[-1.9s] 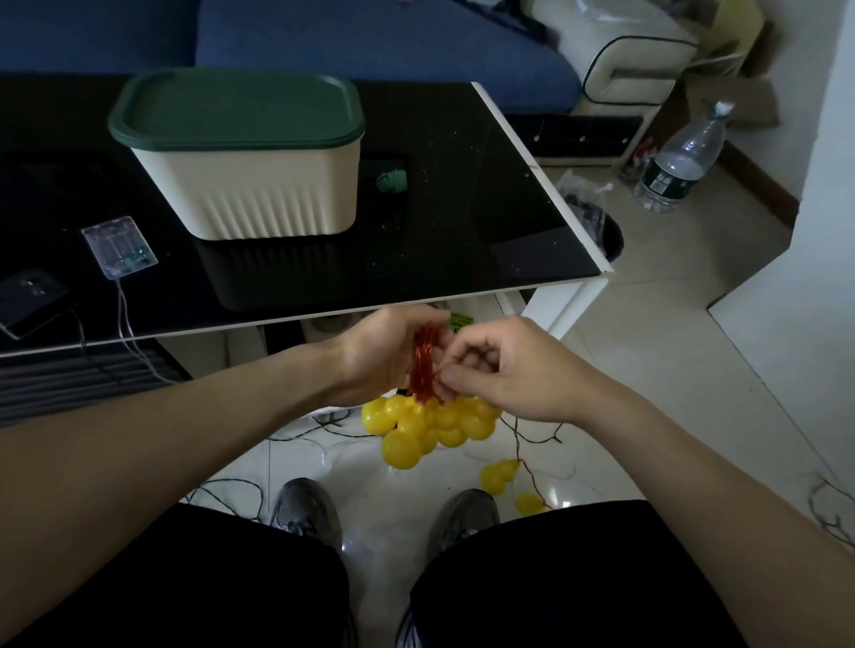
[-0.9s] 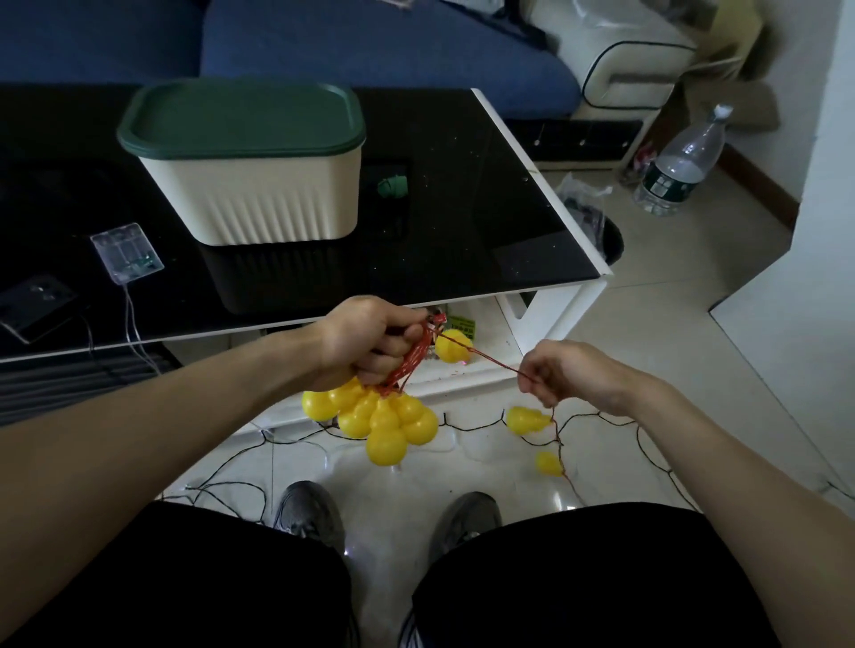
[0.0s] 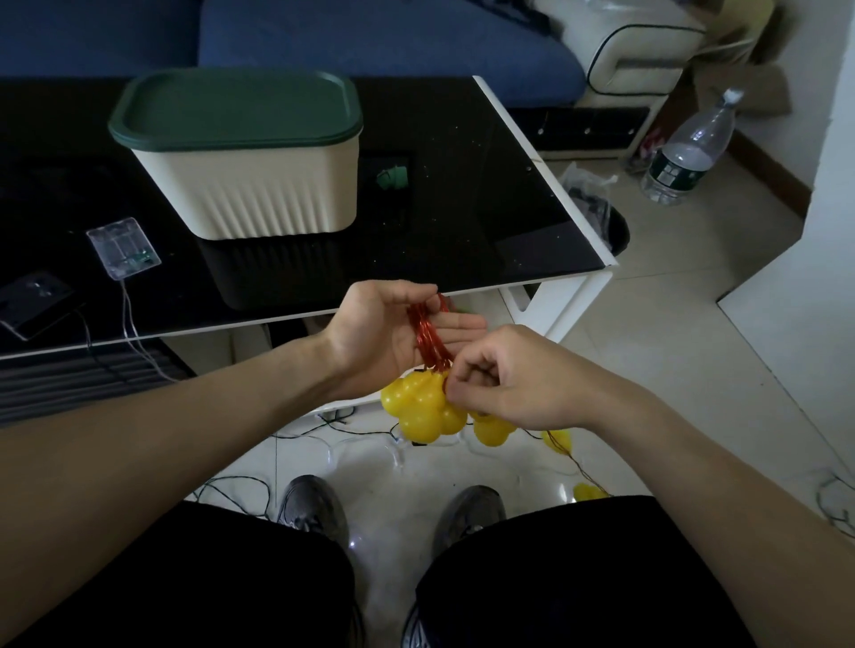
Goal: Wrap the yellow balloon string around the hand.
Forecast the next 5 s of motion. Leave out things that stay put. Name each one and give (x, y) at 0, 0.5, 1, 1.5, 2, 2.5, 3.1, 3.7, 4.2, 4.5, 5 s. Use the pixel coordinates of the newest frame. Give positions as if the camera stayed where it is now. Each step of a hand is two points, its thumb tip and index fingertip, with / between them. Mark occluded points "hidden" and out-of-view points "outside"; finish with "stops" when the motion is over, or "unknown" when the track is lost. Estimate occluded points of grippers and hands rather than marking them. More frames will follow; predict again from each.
red string with yellow gourd-shaped balloons: (430, 397) (416, 427) (412, 426) (379, 393) (420, 400) (415, 439) (414, 434) (400, 408) (397, 410) (405, 407) (425, 421)
left hand: (442, 297)/(448, 311) (479, 343)/(462, 394) (445, 341)/(423, 356) (412, 307)/(405, 330) (454, 314)/(463, 334) (467, 356)/(455, 395) (457, 351)/(438, 376) (445, 333)/(421, 364) (426, 318)/(413, 347) (423, 320)/(412, 350) (460, 338)/(462, 355)
right hand: (443, 390)/(454, 405) (463, 367)/(485, 361) (479, 399)/(475, 402) (487, 377)/(505, 396) (443, 391)/(442, 401) (440, 396)/(475, 389) (474, 386)/(470, 387) (551, 401)/(553, 424) (468, 407)/(480, 445) (459, 415)/(466, 453) (459, 426)/(460, 456)

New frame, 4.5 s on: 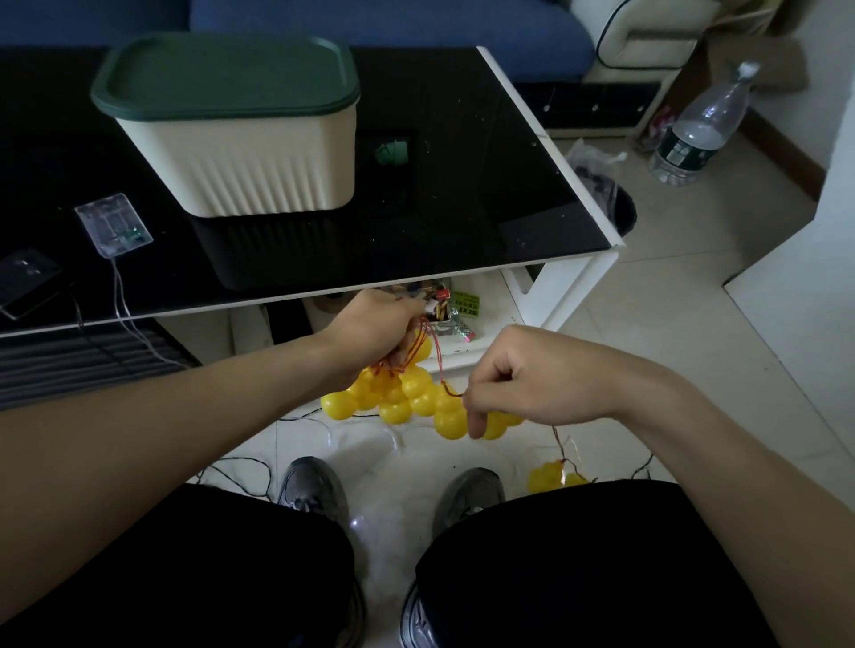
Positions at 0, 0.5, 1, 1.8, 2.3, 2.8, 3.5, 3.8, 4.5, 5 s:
red string with yellow gourd-shaped balloons: (403, 389) (424, 402) (414, 371) (422, 429) (419, 414) (404, 386) (436, 402) (418, 421) (384, 422) (396, 409)
left hand: (423, 300)/(411, 331) (460, 319)/(462, 336) (416, 294)/(421, 320) (472, 354)/(466, 383) (449, 326)/(427, 343) (421, 292)/(420, 317) (454, 297)/(462, 332) (459, 336)/(462, 363) (458, 368)/(432, 390) (459, 330)/(437, 354)
right hand: (458, 397)/(465, 435) (458, 408)/(459, 439) (468, 411)/(481, 453) (444, 371)/(479, 390) (481, 394)/(481, 387) (488, 350)/(484, 375) (443, 363)/(479, 355) (428, 394)/(478, 353) (489, 365)/(526, 390) (552, 421)/(545, 423)

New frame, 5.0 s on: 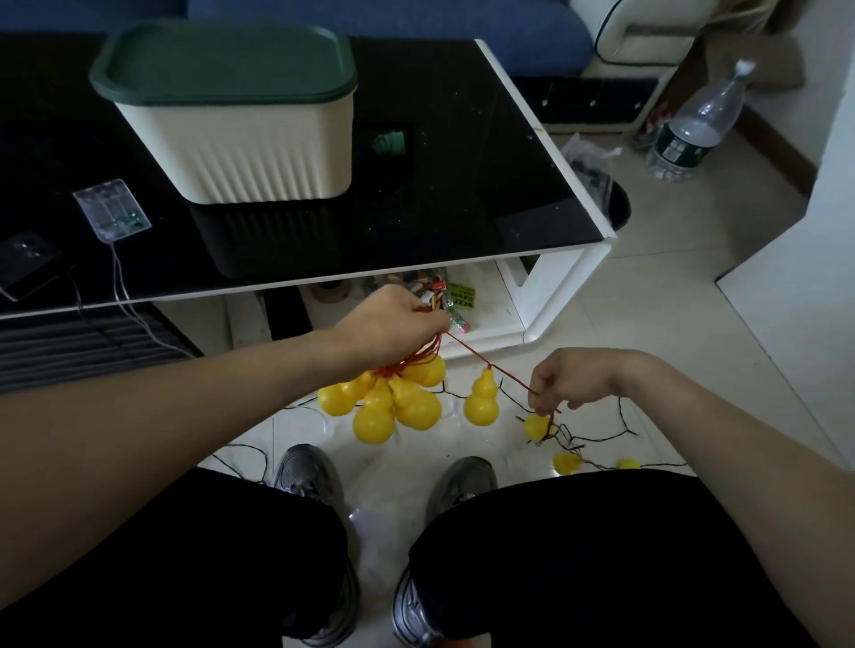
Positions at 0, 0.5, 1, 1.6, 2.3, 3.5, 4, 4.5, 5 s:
red string with yellow gourd-shaped balloons: (390, 394) (409, 413) (410, 415) (417, 434) (418, 424) (418, 381) (423, 386) (390, 360) (418, 366)
left hand: (452, 317)/(431, 340) (475, 343)/(449, 365) (472, 348)/(452, 367) (500, 384)/(471, 399) (503, 377)/(465, 395) (464, 305)/(452, 334) (449, 299)/(435, 328) (408, 265)/(403, 303) (448, 268)/(451, 298)
right hand: (543, 408)/(536, 410) (532, 418)/(537, 422) (538, 442)/(538, 441) (512, 439)/(514, 449) (510, 453)/(507, 455) (549, 395)/(571, 427) (505, 328)/(502, 348) (484, 310)/(488, 333) (437, 367)/(446, 383)

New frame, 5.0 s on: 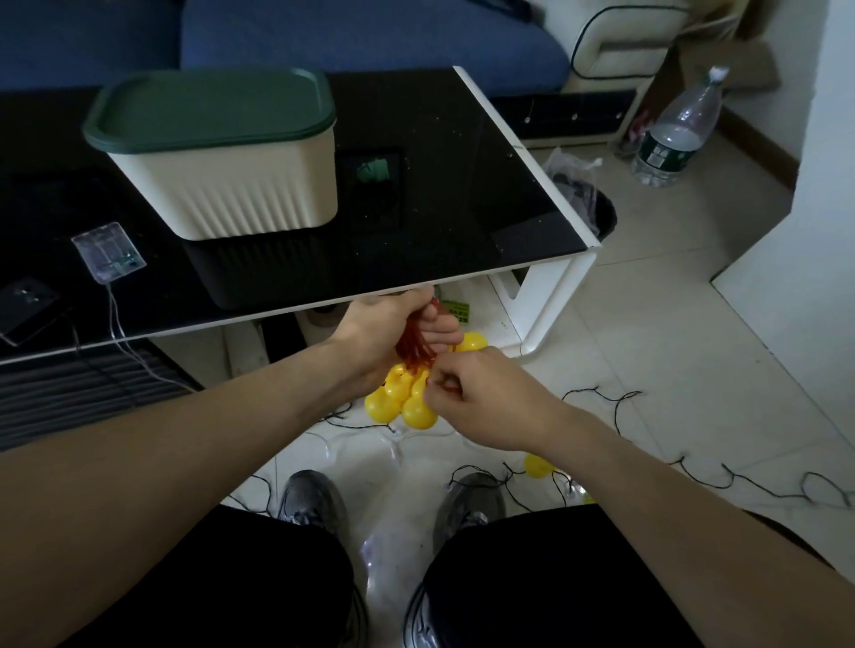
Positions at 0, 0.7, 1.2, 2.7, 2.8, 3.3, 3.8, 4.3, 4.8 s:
red string with yellow gourd-shaped balloons: (407, 385) (416, 426) (423, 426) (436, 417) (432, 410) (402, 400) (418, 392) (429, 440) (417, 417)
left hand: (431, 287)/(435, 317) (467, 338)/(453, 378) (477, 342)/(461, 387) (465, 323)/(459, 348) (460, 313)/(451, 340) (426, 308)/(426, 333) (413, 286)/(434, 313) (459, 348)/(463, 385) (472, 333)/(454, 371)
right hand: (426, 385)/(436, 401) (430, 392)/(465, 355) (468, 354)/(485, 345) (470, 352)/(505, 354) (474, 354)/(514, 360) (541, 330)/(549, 360) (455, 369)/(438, 370) (450, 386)/(475, 371) (479, 387)/(507, 396)

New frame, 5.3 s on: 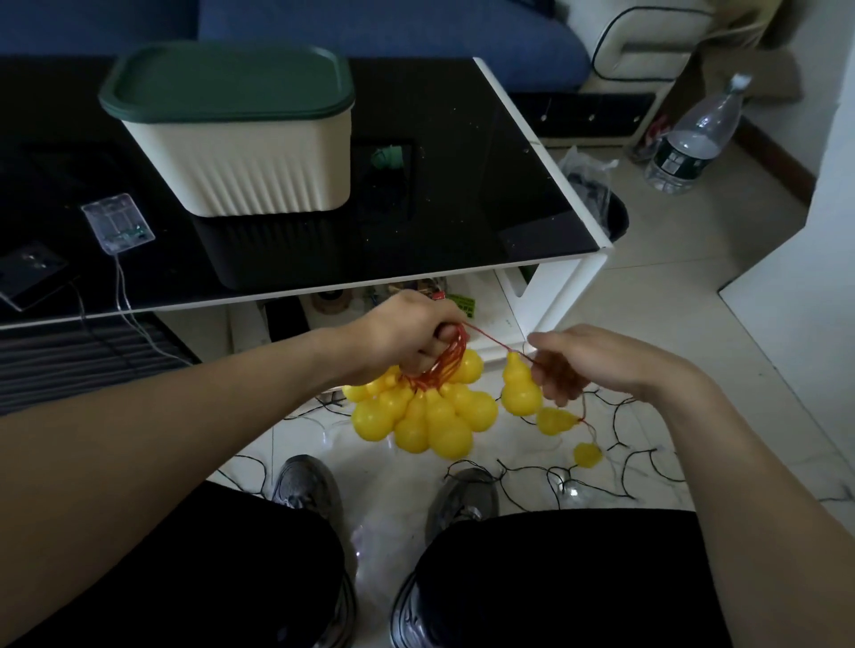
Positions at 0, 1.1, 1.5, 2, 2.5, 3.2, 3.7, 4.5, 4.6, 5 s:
red string with yellow gourd-shaped balloons: (425, 404) (433, 387) (437, 413) (424, 408) (445, 421) (442, 404) (418, 391) (413, 387) (412, 391) (392, 385)
left hand: (460, 317)/(439, 334) (453, 290)/(469, 312) (482, 328)/(477, 361) (488, 358)/(453, 371) (488, 354)/(474, 379) (475, 304)/(463, 332) (450, 295)/(446, 322) (453, 295)/(442, 328) (454, 300)/(443, 332) (438, 299)/(427, 327)
right hand: (526, 339)/(533, 387) (459, 364)/(467, 384) (457, 364)/(471, 373) (498, 393)/(514, 400) (490, 356)/(496, 366) (493, 364)/(502, 365) (522, 354)/(532, 375) (520, 405)/(520, 400) (511, 413)/(508, 406) (504, 402)/(505, 405)

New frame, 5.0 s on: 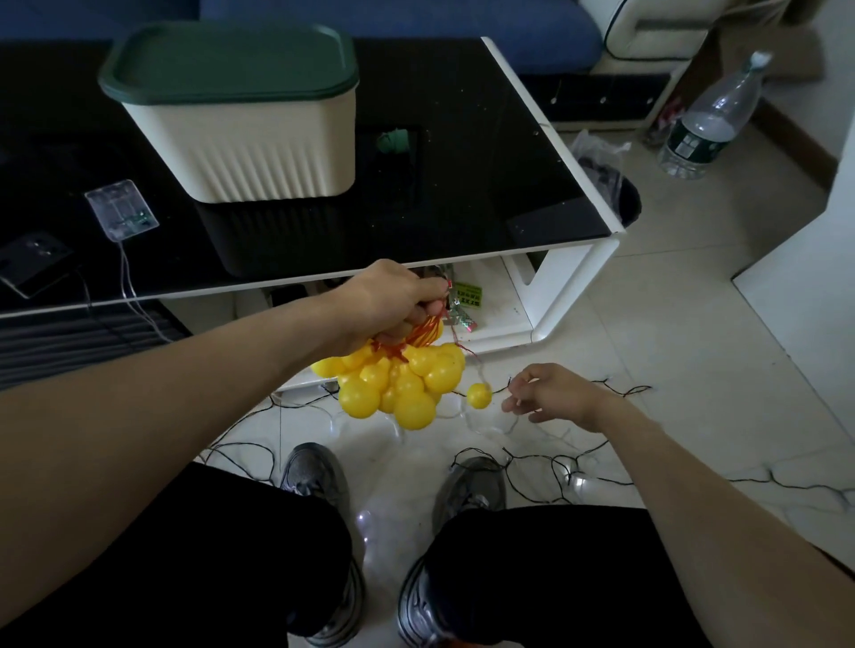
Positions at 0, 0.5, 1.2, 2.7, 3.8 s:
red string with yellow gourd-shaped balloons: (398, 373) (382, 372) (375, 359) (433, 401) (423, 395)
left hand: (445, 285)/(434, 314) (444, 293)/(421, 323) (395, 251)/(391, 290) (488, 346)/(458, 359) (471, 312)/(450, 339)
right hand: (512, 391)/(513, 394) (482, 392)/(485, 339) (480, 305)/(473, 348) (490, 351)/(500, 353) (440, 363)/(460, 355)

